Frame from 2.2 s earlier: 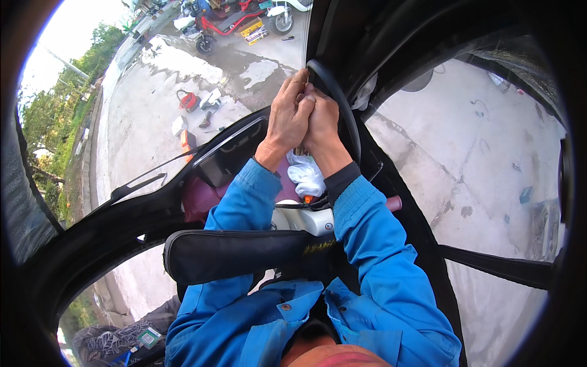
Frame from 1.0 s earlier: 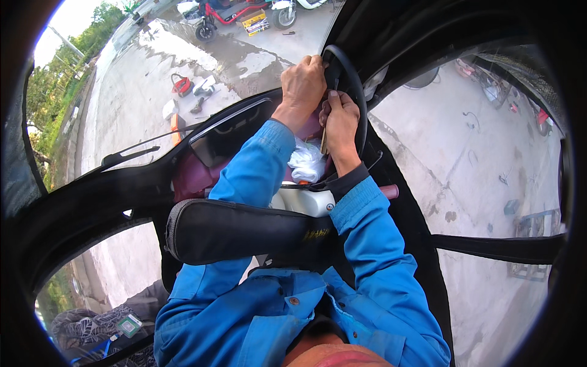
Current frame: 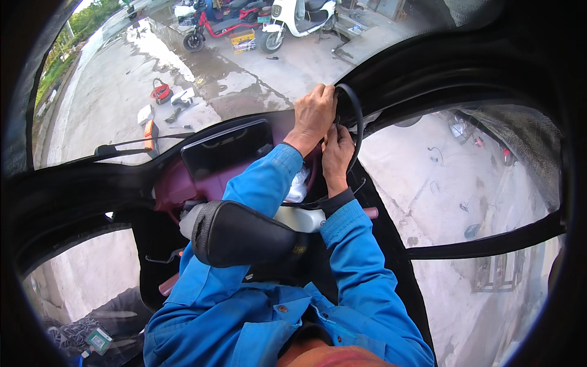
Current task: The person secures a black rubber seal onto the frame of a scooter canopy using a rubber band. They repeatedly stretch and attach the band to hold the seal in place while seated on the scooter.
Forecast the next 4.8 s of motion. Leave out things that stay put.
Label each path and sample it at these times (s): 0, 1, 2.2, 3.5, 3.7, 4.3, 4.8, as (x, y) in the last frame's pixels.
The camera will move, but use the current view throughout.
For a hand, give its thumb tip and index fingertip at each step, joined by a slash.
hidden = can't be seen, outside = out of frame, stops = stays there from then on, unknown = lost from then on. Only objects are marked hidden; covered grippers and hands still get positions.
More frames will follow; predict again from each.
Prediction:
black rubber seal strip: (360, 128) (353, 137) (353, 131) (364, 120) stops
left hand: (333, 96)/(331, 94) (328, 108)/(328, 90) (282, 184)/(279, 179) (287, 182)/(289, 177) (292, 190)/(288, 181) (285, 187)/(290, 182) (297, 191)/(295, 177)
right hand: (332, 125)/(325, 127) (332, 123)/(328, 119) (318, 166)/(318, 169) stops

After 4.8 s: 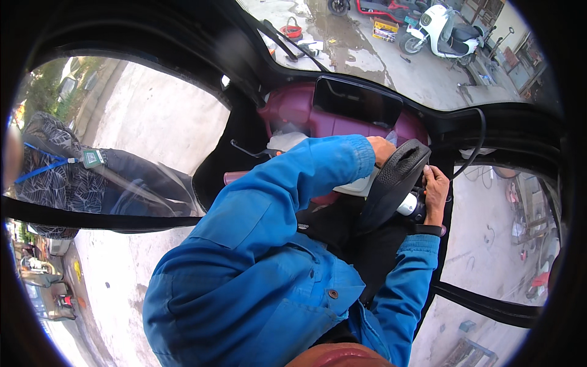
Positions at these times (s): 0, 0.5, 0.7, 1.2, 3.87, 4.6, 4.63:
black rubber seal strip: (477, 150) (478, 150) (479, 149) (482, 149) (455, 156) stops
left hand: (395, 173)/(397, 161) (394, 169)/(395, 162) (389, 163)/(394, 163) (394, 166)/(394, 163) (439, 116)/(445, 108) (448, 118)/(451, 110) (448, 118)/(451, 110)
right hand: (426, 165)/(420, 168) (427, 165)/(422, 168) (429, 164)/(423, 168) (431, 165)/(426, 170) (444, 118)/(434, 117) (448, 118)/(441, 111) (449, 118)/(442, 111)

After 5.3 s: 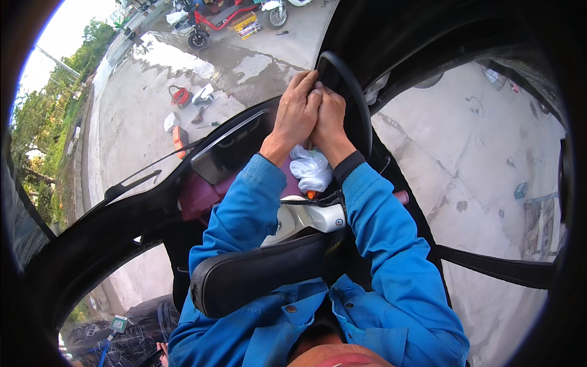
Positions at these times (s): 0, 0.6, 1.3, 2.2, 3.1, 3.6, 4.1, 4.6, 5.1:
black rubber seal strip: (364, 110) (365, 103) (360, 107) (363, 104) (364, 102) (359, 98) (363, 103) (369, 106) (391, 85)
thin metal pry tool: (309, 142) (320, 140) (307, 143) (316, 141) (321, 129) (317, 143) (324, 140) (352, 114) (399, 72)
left hand: (316, 90)/(315, 72) (319, 88)/(316, 68) (317, 90)/(316, 69) (320, 85)/(318, 65) (316, 88)/(315, 65) (317, 89)/(317, 62) (322, 86)/(319, 62) (338, 79)/(325, 59) (346, 73)/(325, 63)
right hand: (317, 83)/(306, 82) (320, 80)/(308, 80) (316, 83)/(307, 78) (324, 73)/(312, 72) (321, 75)/(310, 77) (320, 71)/(310, 67) (314, 87)/(312, 83) (358, 120)/(377, 105) (361, 75)/(382, 64)

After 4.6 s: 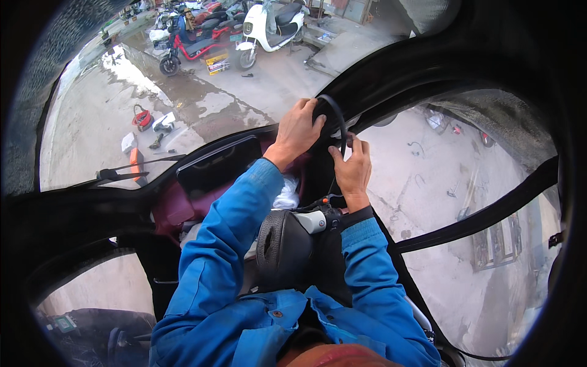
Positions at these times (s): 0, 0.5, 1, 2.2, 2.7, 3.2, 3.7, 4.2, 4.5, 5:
black rubber seal strip: (343, 138) (363, 122) (357, 136) (352, 130) (357, 118) (351, 137) (332, 144) (261, 150) (404, 150) (437, 146)
thin metal pry tool: (334, 141) (372, 113) (372, 101) (383, 115) (372, 116) (352, 160) (365, 168) (315, 201) (354, 231) (324, 188)
left hand: (324, 117)/(315, 101) (330, 113)/(314, 104) (333, 84)/(334, 75) (338, 76)/(327, 72) (358, 143)/(349, 139) (362, 37)/(361, 48) (303, 183)/(307, 177) (281, 246)/(285, 235) (282, 247)/(286, 231) (286, 231)/(290, 222)
right hand: (334, 147)/(347, 138) (350, 113)/(361, 108) (347, 115)/(359, 92) (365, 69)/(360, 73) (363, 52)/(353, 58) (328, 180)/(325, 164) (343, 181)/(332, 170) (298, 226)/(293, 206) (356, 222)/(315, 184) (324, 151)/(317, 151)

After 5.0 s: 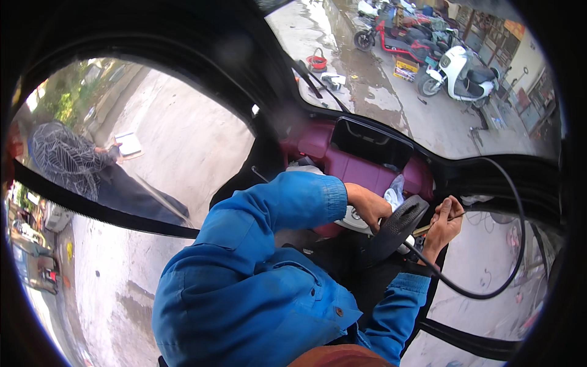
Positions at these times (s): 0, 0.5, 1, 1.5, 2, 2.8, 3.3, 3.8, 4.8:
black rubber seal strip: (515, 271) (502, 257) (504, 250) (502, 252) (499, 251) (497, 254) (503, 237) (501, 237) (495, 256)
thin metal pry tool: (429, 228) (431, 217) (433, 207) (434, 199) (438, 208) hidden hidden hidden hidden
right hand: (454, 201)/(448, 197) (434, 201)/(436, 202) (431, 204)/(433, 208) (432, 204)/(430, 209) (431, 201)/(429, 210) (429, 202)/(432, 208) (428, 202)/(435, 205) (424, 203)/(427, 204) (422, 205)/(425, 208)

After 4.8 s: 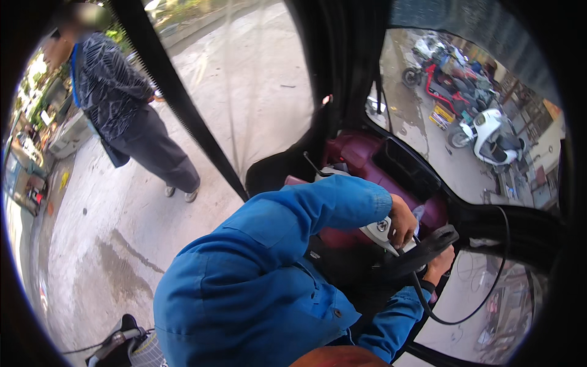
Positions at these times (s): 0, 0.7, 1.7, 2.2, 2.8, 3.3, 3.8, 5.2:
black rubber seal strip: (490, 294) (453, 318) (465, 315) (481, 311) (477, 304) (473, 309) (472, 313) (479, 312)
thin metal pry tool: hidden hidden (492, 236) (507, 220) (510, 219) (486, 215) (459, 235) (457, 225)
left hand: (394, 249)/(396, 248) (420, 231)/(419, 228) (490, 207)/(490, 203) (497, 210)/(493, 205) (497, 208)/(501, 202) (498, 203)/(499, 201) (498, 203)/(499, 201) (488, 209)/(494, 205)
right hand: (436, 236)/(436, 240) (438, 230)/(432, 241) (490, 236)/(486, 231) (505, 222)/(504, 218) (508, 222)/(507, 221) (486, 219)/(482, 216) (483, 213)/(476, 209) (483, 210)/(480, 203)

